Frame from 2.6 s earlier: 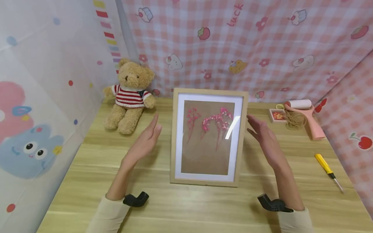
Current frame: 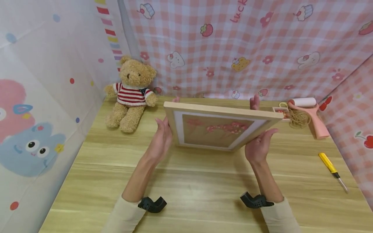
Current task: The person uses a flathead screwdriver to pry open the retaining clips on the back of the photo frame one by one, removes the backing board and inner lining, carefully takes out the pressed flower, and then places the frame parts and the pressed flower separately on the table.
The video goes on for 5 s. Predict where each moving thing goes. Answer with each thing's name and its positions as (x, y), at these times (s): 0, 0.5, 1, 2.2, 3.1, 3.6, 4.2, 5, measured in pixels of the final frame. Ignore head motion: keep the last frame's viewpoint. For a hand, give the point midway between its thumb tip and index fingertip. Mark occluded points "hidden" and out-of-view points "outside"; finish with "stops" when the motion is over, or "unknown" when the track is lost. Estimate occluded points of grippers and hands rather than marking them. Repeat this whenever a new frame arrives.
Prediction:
wooden photo frame: (214, 129) (216, 146) (210, 160) (205, 162) stops
yellow-handled flathead screwdriver: (332, 170) (332, 170) (332, 170) (332, 170) (332, 170) (329, 166) (320, 157) (218, 135)
left hand: (167, 108) (166, 123) (168, 145) (173, 146) (175, 145) (177, 131) (178, 134) (178, 135)
right hand: (259, 113) (251, 132) (248, 152) (233, 153) (228, 151) (314, 155) (310, 155) (215, 134)

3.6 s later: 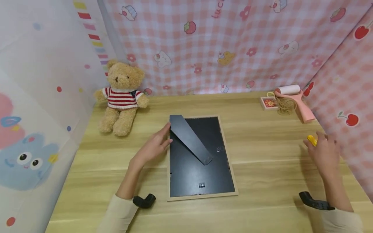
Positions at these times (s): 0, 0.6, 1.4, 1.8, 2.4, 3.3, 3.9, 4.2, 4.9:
yellow-handled flathead screwdriver: (316, 146) (307, 139) (210, 127) (188, 123) (184, 124) (173, 120) (175, 121) (179, 121) (170, 119)
right hand: (303, 138) (300, 139) (209, 127) (187, 125) (182, 126) (173, 124) (174, 124) (178, 124) (170, 123)

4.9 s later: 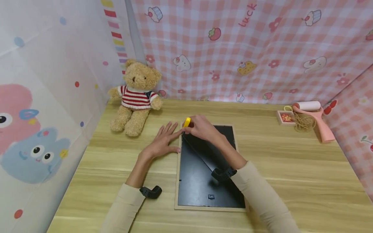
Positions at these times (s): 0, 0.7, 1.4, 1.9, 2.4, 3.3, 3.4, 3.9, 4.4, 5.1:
yellow-handled flathead screwdriver: (185, 126) (204, 160) (199, 179) (195, 178) (194, 178) (191, 178) (189, 176) (184, 173) (241, 131) (239, 126)
left hand: (182, 138) (182, 143) (179, 163) (179, 161) (179, 162) (179, 161) (179, 161) (179, 162) (180, 173) (179, 183)
right hand: (183, 129) (199, 159) (194, 176) (190, 176) (188, 177) (185, 177) (183, 176) (180, 174) (231, 132) (232, 127)

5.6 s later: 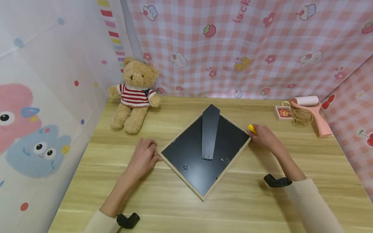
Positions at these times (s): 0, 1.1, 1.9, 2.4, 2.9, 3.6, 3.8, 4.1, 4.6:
wooden photo frame: (205, 150) (216, 142) stops
yellow-handled flathead screwdriver: (255, 132) (269, 158) (195, 133) (192, 133) (185, 132) (181, 129) (183, 126) (211, 118) (240, 116)
left hand: (160, 156) (180, 135) (180, 137) (180, 137) (180, 137) (181, 137) (181, 137) (180, 138) (180, 152)
right hand: (247, 133) (257, 157) (193, 132) (188, 132) (181, 132) (179, 131) (180, 130) (204, 116) (233, 117)

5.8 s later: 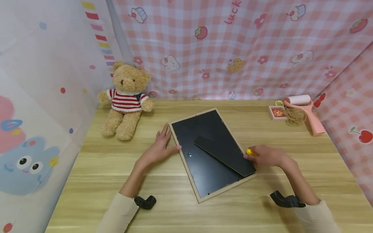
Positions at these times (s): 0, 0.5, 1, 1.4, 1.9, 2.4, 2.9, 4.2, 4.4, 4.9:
yellow-handled flathead screwdriver: (252, 154) (251, 164) (233, 133) (202, 131) (197, 129) (193, 125) (191, 126) (213, 98) (220, 104) (234, 117)
right hand: (243, 156) (240, 165) (229, 124) (199, 130) (195, 128) (190, 126) (187, 128) (206, 102) unknown

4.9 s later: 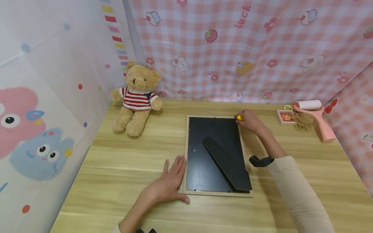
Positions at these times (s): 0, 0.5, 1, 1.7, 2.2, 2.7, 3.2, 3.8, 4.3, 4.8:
wooden photo frame: (217, 153) (215, 152) (216, 147) (217, 145) (221, 146) stops
yellow-handled flathead screwdriver: (241, 119) (256, 126) (266, 136) (270, 152) (271, 169) (268, 156) (214, 138) (200, 147) (199, 147) (193, 150)
left hand: (188, 174) (177, 159) (172, 145) (175, 135) (184, 125) (188, 149) (186, 148) stops
right hand: (233, 119) (247, 126) (257, 137) (263, 152) (263, 168) (256, 146) (213, 135) (198, 145) (196, 146) (189, 148)

